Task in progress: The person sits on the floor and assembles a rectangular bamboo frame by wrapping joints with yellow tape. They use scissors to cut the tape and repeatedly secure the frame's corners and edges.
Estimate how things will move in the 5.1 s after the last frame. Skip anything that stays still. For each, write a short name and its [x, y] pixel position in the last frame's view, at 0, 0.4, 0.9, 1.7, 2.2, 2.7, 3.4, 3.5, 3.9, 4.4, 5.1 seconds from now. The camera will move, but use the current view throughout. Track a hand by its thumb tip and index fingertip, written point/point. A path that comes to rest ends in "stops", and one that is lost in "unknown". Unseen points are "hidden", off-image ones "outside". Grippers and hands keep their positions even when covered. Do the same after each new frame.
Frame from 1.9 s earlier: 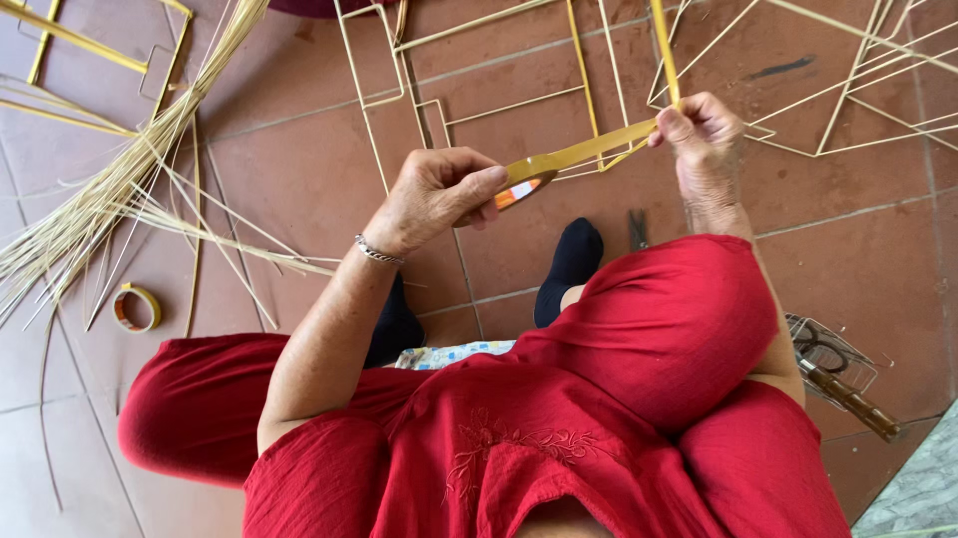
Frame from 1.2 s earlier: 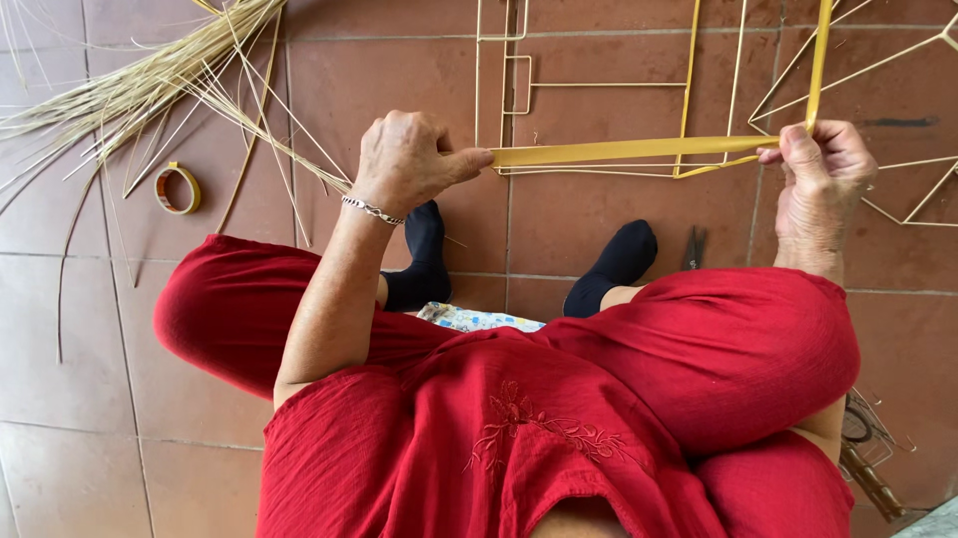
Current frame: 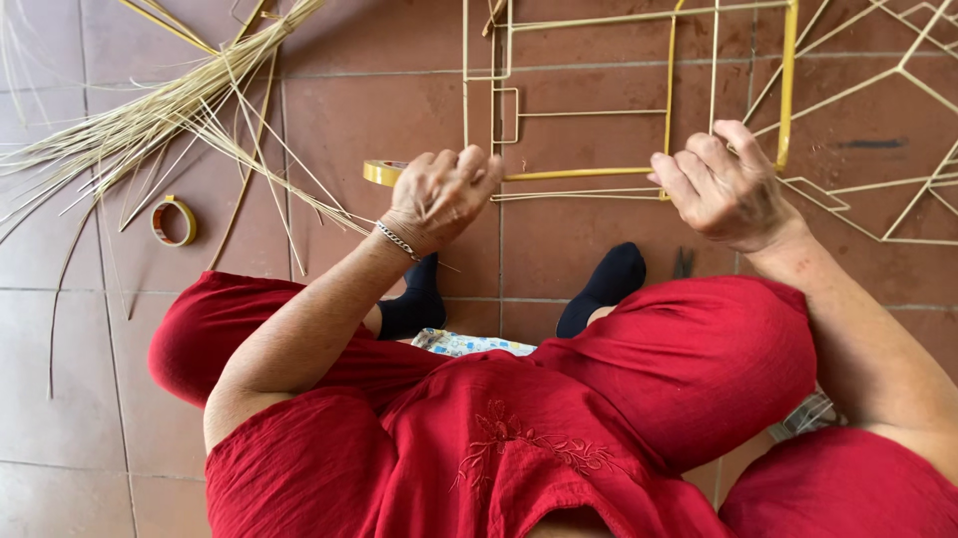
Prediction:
large roll of yellow tape: [389, 173] [421, 189] [491, 195] [603, 202] [602, 142] [524, 82] [432, 32] [416, 23] [422, 115] [417, 144] [497, 192]
box-shaped stick frame, partly taped yellow: [621, 82] [601, 64] [616, 36] [604, 43] [624, 51] [699, 55] [716, 44] [697, 51] [671, 47] [641, 26] [602, 30]
left hand: [480, 180]/[487, 160] [520, 205]/[516, 195] [595, 206]/[574, 214] [584, 242]/[596, 222] [623, 195]/[609, 147] [523, 54]/[510, 62] [522, 46]/[515, 5] [525, 38]/[536, 25] [539, 136]/[517, 131] [530, 154]/[508, 150] [602, 213]/[572, 211]
right hand: [656, 176]/[667, 160] [750, 95]/[780, 103] [828, 67]/[819, 52] [694, 127]/[661, 146] [688, 163]/[682, 144] [811, 184]/[799, 170] [821, 176]/[802, 162] [816, 168]/[801, 146] [837, 96]/[852, 72] [702, 126]/[724, 108] [808, 27]/outside

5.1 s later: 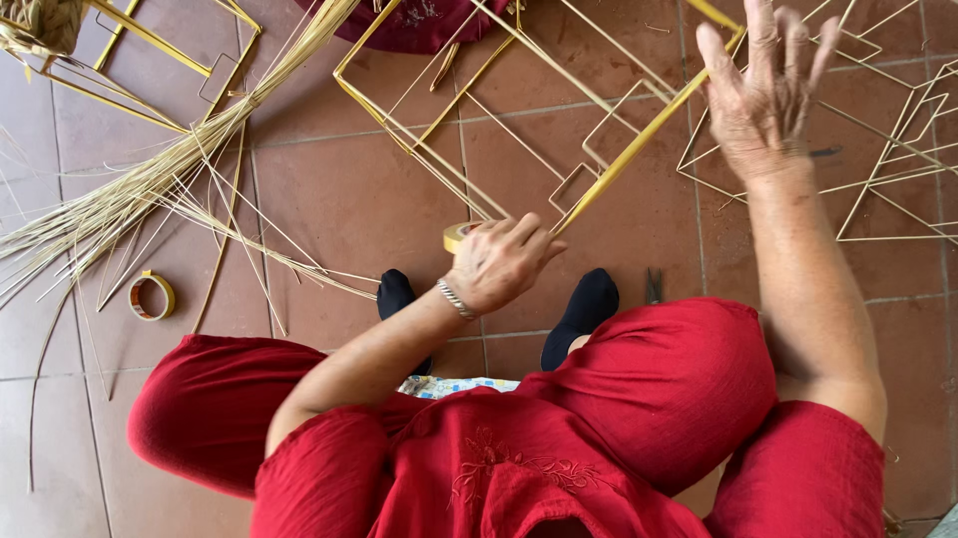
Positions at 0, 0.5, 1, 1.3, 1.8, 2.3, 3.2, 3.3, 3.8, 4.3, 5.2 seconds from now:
large roll of yellow tape: [464, 238] [557, 225] [591, 243] [576, 236] [561, 183] [452, 161] [360, 131] [351, 155] [360, 160] [387, 160] [434, 160]
box-shaped stick frame, partly taped yellow: [539, 90] [569, 94] [543, 112] [545, 111] [574, 101] [598, 101] [606, 93] [601, 94] [587, 96] [601, 91] [585, 102]
black-handled scissors: [654, 290] [654, 290] [654, 290] [654, 290] [654, 290] [654, 290] [654, 290] [654, 290] [654, 290] [654, 290] [689, 285]
left hand: [563, 248]/[535, 248] [634, 230]/[642, 167] [568, 295]/[587, 252] [582, 296]/[572, 271] [586, 231]/[557, 207] [440, 132]/[438, 141] [453, 148]/[451, 143] [464, 162]/[444, 150] [461, 168]/[453, 162] [485, 165]/[475, 158] [450, 160]/[450, 108]
right hand: [724, 67]/[713, 43] [661, 162]/[643, 175] [665, 157]/[643, 183] [672, 158]/[644, 182] [674, 193]/[671, 178] [715, 201]/[710, 203] [720, 189]/[740, 187] [722, 172]/[741, 169] [672, 150]/[695, 143] unknown

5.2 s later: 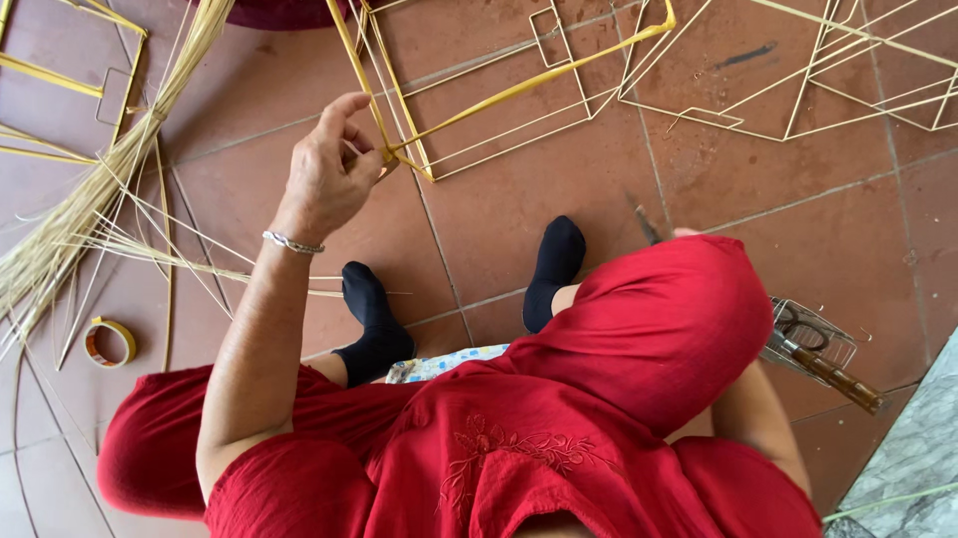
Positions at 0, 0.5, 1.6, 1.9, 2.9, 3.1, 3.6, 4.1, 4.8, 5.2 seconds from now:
large roll of yellow tape: [359, 158] [360, 189] [387, 203] [392, 216] [516, 112] [498, 137] [413, 64] [355, 27] [434, 252] [399, 180]
box-shaped stick frame, partly taped yellow: [494, 67] [509, 67] [507, 49] [522, 54] [489, 68] [488, 67] [446, 106] [449, 48] [430, 57] [380, 82]
black-handled scissors: [651, 232] [631, 209] [432, 222] [657, 151] [653, 230] [647, 233] [651, 207] stops
left hand: [376, 155]/[363, 101] [394, 147]/[377, 148] [403, 154]/[401, 156] [421, 189]/[415, 190] [517, 107]/[507, 105] [512, 105]/[502, 105] outside/[399, 20] outside [461, 220]/[457, 216] [373, 138]/[377, 139]
right hand: [666, 241]/[679, 218] [711, 202]/[652, 144] [467, 215]/[469, 223] [666, 164]/[664, 113] [653, 257]/[669, 246] [637, 263]/[652, 250] [559, 217]/[560, 186] [578, 136]/[570, 151] [568, 64]/[551, 79] [503, 155]/[486, 142]

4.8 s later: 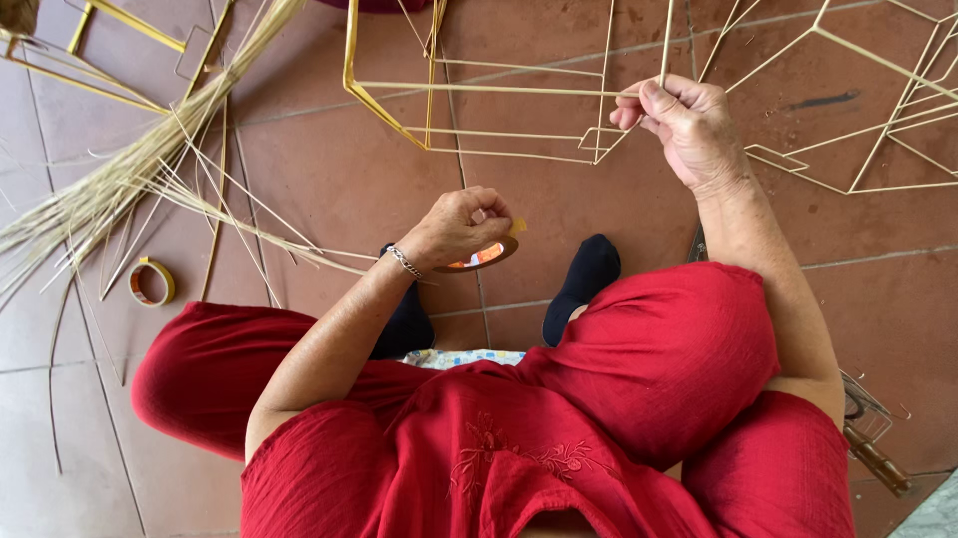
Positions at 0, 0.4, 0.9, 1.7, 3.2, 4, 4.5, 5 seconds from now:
large roll of yellow tape: [476, 251] [458, 177] [357, 177] [494, 155] [520, 120] hidden hidden hidden
box-shaped stick frame, partly taped yellow: [509, 60] [457, 78] [432, 64] [394, 50] [412, 44] [447, 88] [450, 93] [431, 84]
left hand: [508, 224]/[504, 219] [441, 132]/[444, 134] [341, 114]/[341, 118] [498, 134]/[503, 120] [507, 121]/[521, 126] [393, 206]/[369, 223] [397, 206]/[369, 233] [397, 211]/[397, 197]
right hand: [646, 85]/[624, 97] [563, 166]/[547, 151] [663, 42]/[655, 46] [526, 127]/[527, 106] outside outside outside outside

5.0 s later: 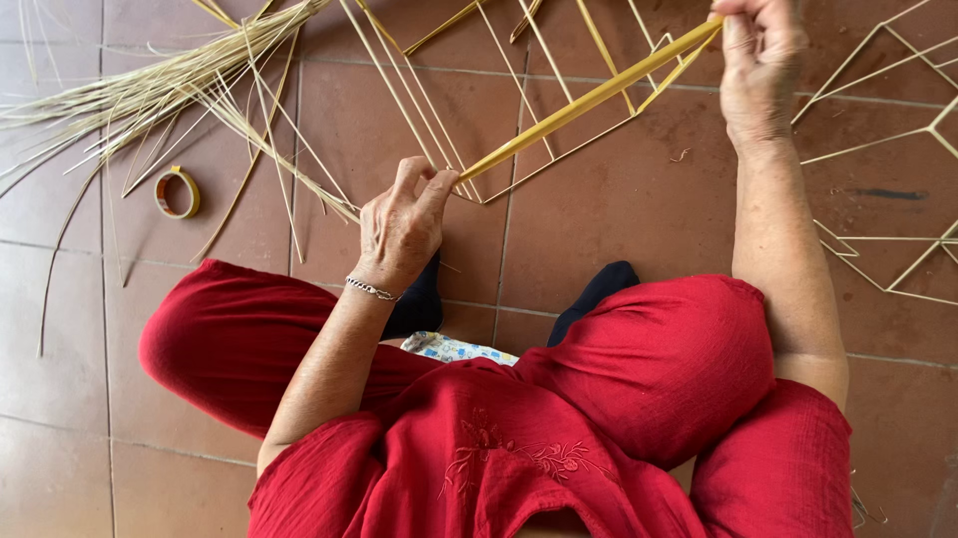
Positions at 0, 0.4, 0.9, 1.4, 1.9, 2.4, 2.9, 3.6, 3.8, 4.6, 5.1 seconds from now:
large roll of yellow tape: hidden [354, 228] [364, 219] [371, 229] [453, 190] [463, 237] [504, 182] [716, 160] [649, 148] [455, 109] [404, 90]
box-shaped stick frame, partly taped yellow: [524, 67] [503, 65] [507, 63] [524, 65] [520, 49] [522, 50] [562, 34] [679, 45] [680, 46] [683, 51] [692, 59]
left hand: [446, 188]/[451, 174] [459, 192]/[442, 193] [448, 191]/[451, 178] [466, 189]/[461, 186] [477, 211]/[446, 177] [443, 221]/[454, 236] [508, 173]/[527, 178] [714, 144]/[707, 155] [665, 119]/[638, 141] [508, 86]/[454, 82] [512, 83]/[515, 76]
right hand: [727, 11]/[722, 9] [590, 111]/[592, 97] [710, 26]/[720, 32] [641, 103]/[643, 53] [465, 186]/[480, 177] [463, 182]/[482, 182] [595, 8]/[613, 25] [818, 141]/[820, 147] [814, 146]/[822, 145] [822, 135]/[828, 140] [829, 138]/[872, 127]

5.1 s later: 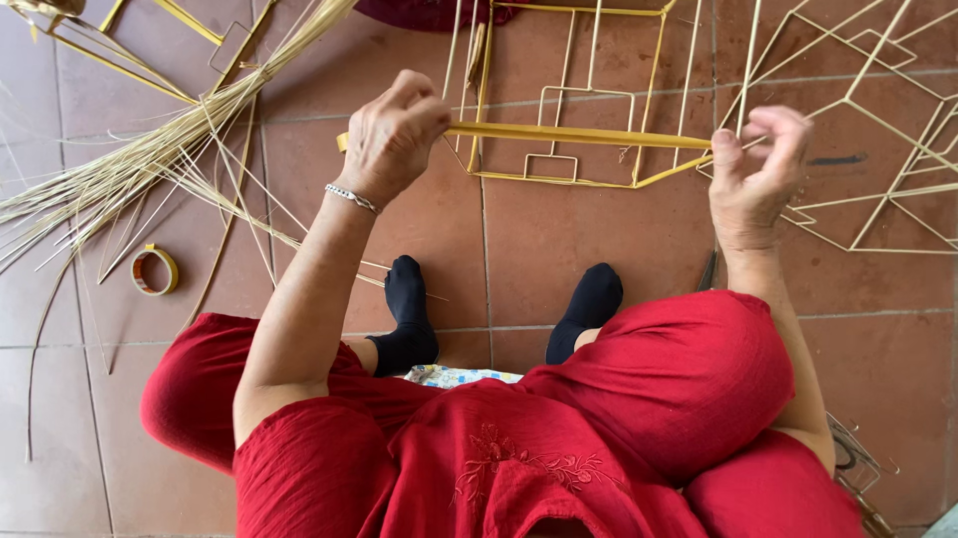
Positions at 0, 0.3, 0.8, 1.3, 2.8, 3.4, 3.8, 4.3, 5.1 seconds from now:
large roll of yellow tape: [346, 142] [348, 144] [361, 150] [370, 154] [440, 187] [484, 156] [569, 161] [576, 157] [402, 144]
box-shaped stick frame, partly taped yellow: [591, 82] [593, 82] [601, 81] [602, 72] [608, 69] [607, 57] [569, 69] [589, 80] [595, 84]
left hand: [442, 124]/[444, 117] [461, 140]/[444, 126] [451, 141]/[462, 129] [476, 142]/[469, 137] [431, 204]/[442, 202] [455, 151]/[470, 177] [542, 132]/[560, 162] [586, 137]/[569, 158] [445, 124]/[390, 122]
right hand: [721, 132]/[754, 117] [633, 157]/[651, 138] [721, 158]/[745, 155] [678, 159]/[710, 113] [490, 145]/[506, 151] [551, 70]/[564, 90] [734, 116]/[748, 137] [717, 161]/[729, 151] [716, 153]/[742, 153]

